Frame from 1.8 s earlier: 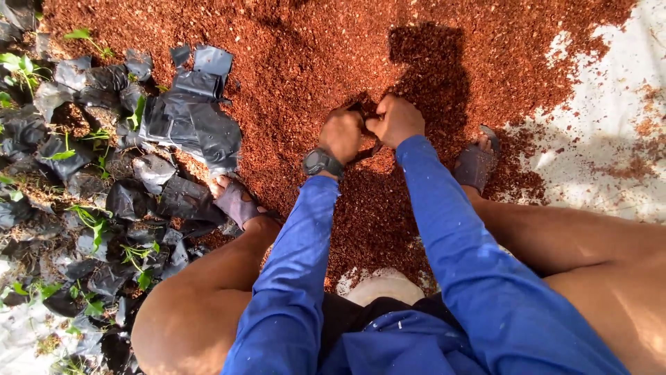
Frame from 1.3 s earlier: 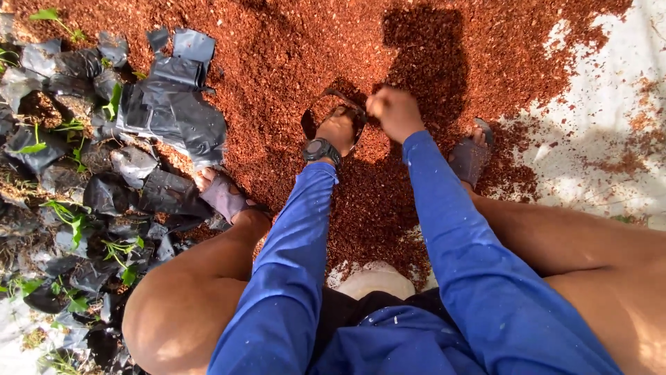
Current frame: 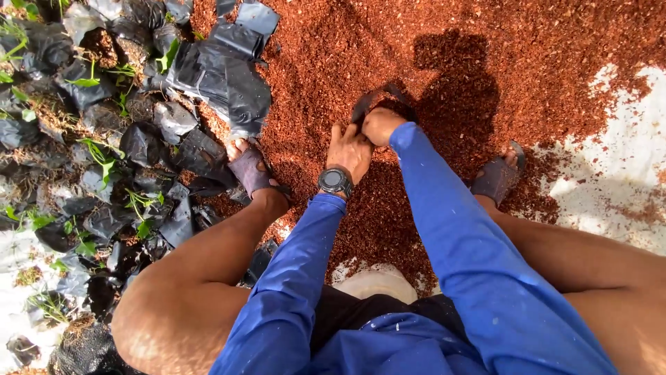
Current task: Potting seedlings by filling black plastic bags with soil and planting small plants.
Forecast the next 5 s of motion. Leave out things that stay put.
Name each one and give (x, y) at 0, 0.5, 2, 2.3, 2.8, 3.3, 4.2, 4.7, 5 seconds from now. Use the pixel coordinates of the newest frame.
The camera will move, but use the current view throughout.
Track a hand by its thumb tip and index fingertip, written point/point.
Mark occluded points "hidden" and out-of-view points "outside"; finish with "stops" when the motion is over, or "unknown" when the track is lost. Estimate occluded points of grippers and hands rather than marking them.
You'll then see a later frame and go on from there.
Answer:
green seedling with root ball: hidden hidden (37, 147) (32, 129) (39, 154) (298, 139) (331, 146) (333, 157) (343, 163)
small black nursery bag: hidden hidden (49, 158) (43, 142) (37, 140) (338, 153) (352, 148) (347, 152) (356, 157)
left hand: (361, 140)/(361, 142) (356, 144)/(354, 145) (52, 174)/(24, 162) (25, 154)/(42, 158) (28, 155)/(30, 150) (274, 133)/(268, 108) (306, 134)/(325, 109) (306, 127)/(335, 125) (322, 125)/(348, 129)
right hand: (368, 132)/(368, 132) (366, 127)/(370, 122) (421, 161)/(435, 147) (420, 160)/(432, 150) (420, 154)/(432, 149) (353, 198)/(343, 126) (363, 180)/(380, 134) (375, 164)/(374, 156) (381, 169)/(378, 164)

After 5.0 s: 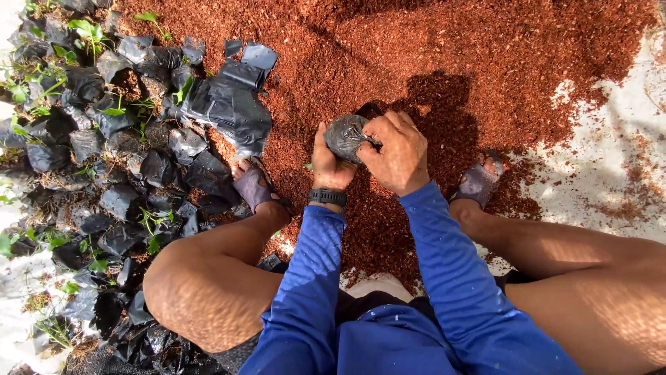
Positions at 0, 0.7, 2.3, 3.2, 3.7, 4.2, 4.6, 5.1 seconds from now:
green seedling with root ball: (338, 143) (342, 138) (360, 138) (377, 122) (379, 129) (365, 136) (368, 133) (396, 156)
small black nursery bag: (349, 138) (353, 131) (87, 280) hidden hidden hidden hidden hidden
left hand: (320, 117)/(342, 120) (329, 118)/(350, 121) (331, 126)/(350, 116) (393, 138)/(376, 103) (357, 124)/(371, 120) (376, 128)/(359, 111) (380, 130)/(353, 105) (425, 154)/(389, 135)
right hand: (369, 140)/(366, 134) (364, 146)/(366, 143) (104, 269)/(91, 245) (383, 148)/(394, 122) (369, 141)/(380, 117) (380, 120)/(367, 107) (383, 132)/(371, 133) (411, 150)/(397, 153)

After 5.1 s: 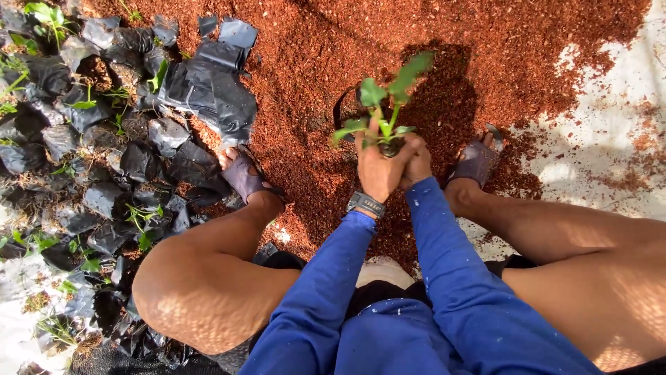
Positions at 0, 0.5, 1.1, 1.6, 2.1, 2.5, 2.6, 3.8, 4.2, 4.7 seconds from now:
green seedling with root ball: (388, 142) (353, 137) (357, 135) (377, 140) (372, 145) (363, 135) (367, 138) (331, 104) (305, 103) (303, 105)
left hand: (419, 139)/(381, 118) (370, 130)/(357, 119) (372, 125)/(348, 103) (350, 124)/(346, 93) (366, 121)/(367, 114) (346, 112)/(353, 103) (352, 121)/(353, 109) (349, 119)/(324, 90) (332, 107)/(292, 93) (329, 107)/(286, 94)
right hand: (405, 133)/(390, 137) (381, 123)/(360, 113) (371, 125)/(358, 122) (382, 127)/(370, 117) (374, 117)/(357, 112) (354, 144)/(352, 124) (349, 135)/(348, 106) (374, 85)/(351, 69) (377, 138)/(375, 135) (371, 147)/(369, 144)

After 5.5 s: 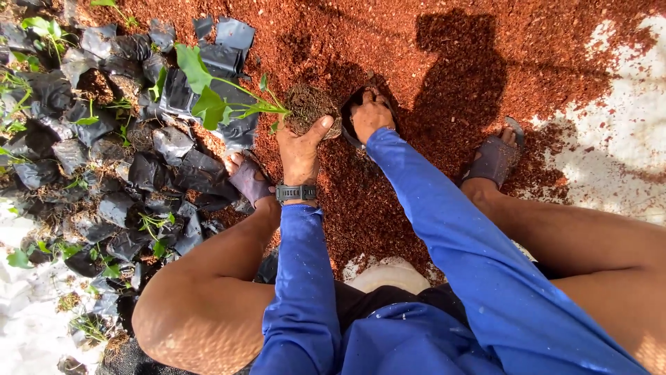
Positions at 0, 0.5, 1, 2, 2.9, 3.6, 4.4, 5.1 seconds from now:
wide black plastic planting bag: (367, 117) (367, 114) (394, 120) (394, 120) (374, 121) (379, 123) (383, 111) (394, 113)
green seedling with root ball: (306, 110) (309, 110) (355, 105) (380, 124) (367, 124) (366, 134) (440, 91) (433, 90)
left hand: (340, 114)/(292, 99) (335, 116)/(286, 102) (383, 112)/(348, 96) (372, 128)/(368, 108) (355, 147)/(355, 142) (352, 148)/(346, 119) (375, 124)/(383, 106) (373, 125)/(381, 121)
right hand: (364, 118)/(364, 114) (364, 126)/(359, 110) (391, 107)/(386, 100) (386, 115)/(382, 105) (360, 96)/(369, 106) (367, 143)/(370, 113) (423, 106)/(448, 66) (414, 106)/(443, 73)

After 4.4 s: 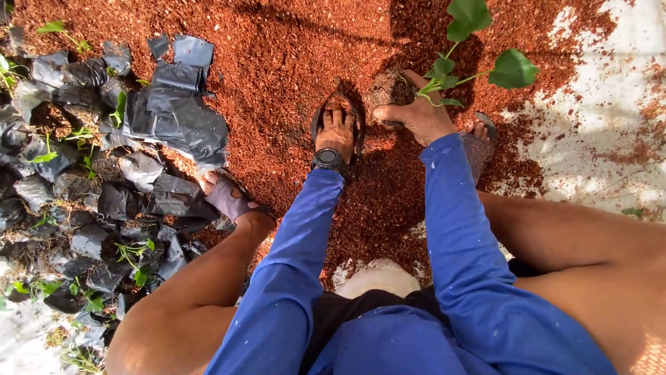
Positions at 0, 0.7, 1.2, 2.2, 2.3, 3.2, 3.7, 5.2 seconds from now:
wide black plastic planting bag: (338, 124) (348, 126) (325, 145) (341, 136) stops
green seedling with root ball: (396, 96) (391, 97) (341, 128) (344, 131) (341, 128) (342, 134) (341, 128) (335, 128)
left hand: (342, 131)/(349, 112) (340, 132)/(347, 127) (321, 149)/(300, 145) (335, 143)/(340, 129) (334, 140)/(338, 128) (331, 143)/(324, 121) (341, 139)/(329, 114) (337, 137)/(334, 114)
right hand: (380, 114)/(402, 70) (369, 115)/(398, 78) (333, 150)/(347, 111) (340, 147)/(351, 132) (345, 151)/(355, 124) (343, 143)/(352, 131) (363, 131)/(362, 137) (363, 122)/(359, 111)

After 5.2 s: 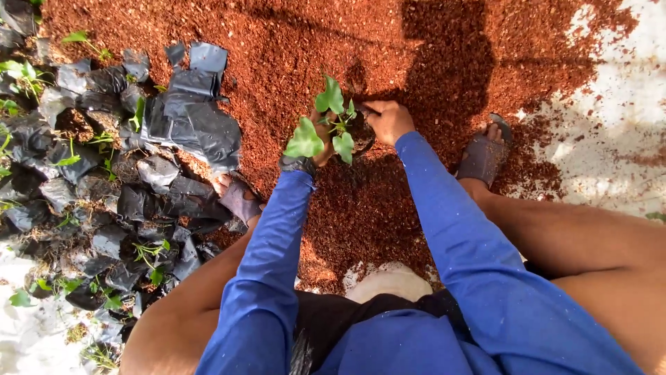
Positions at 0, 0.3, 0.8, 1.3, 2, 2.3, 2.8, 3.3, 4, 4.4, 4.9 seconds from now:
green seedling with root ball: (343, 127) (344, 124) (343, 127) (329, 133) (313, 142) (308, 136) stops
left hand: (345, 137)/(342, 114) (331, 120)/(334, 102) (337, 133)/(335, 108) (350, 141)/(330, 102) (343, 145)/(348, 130) (346, 143)/(345, 133) (333, 121)/(330, 110) (323, 107)/(324, 102) (335, 137)/(345, 115) (339, 132)/(342, 120) (342, 119)/(333, 122)
right hand: (372, 121)/(367, 110) (373, 106)/(367, 109) (391, 60)/(400, 38) (401, 111)/(423, 83) (363, 83)/(357, 60) (369, 82)/(376, 71) (354, 99)/(338, 85) (359, 127)/(354, 111) (395, 107)/(385, 76) (390, 137)/(401, 118) (367, 116)/(363, 109)

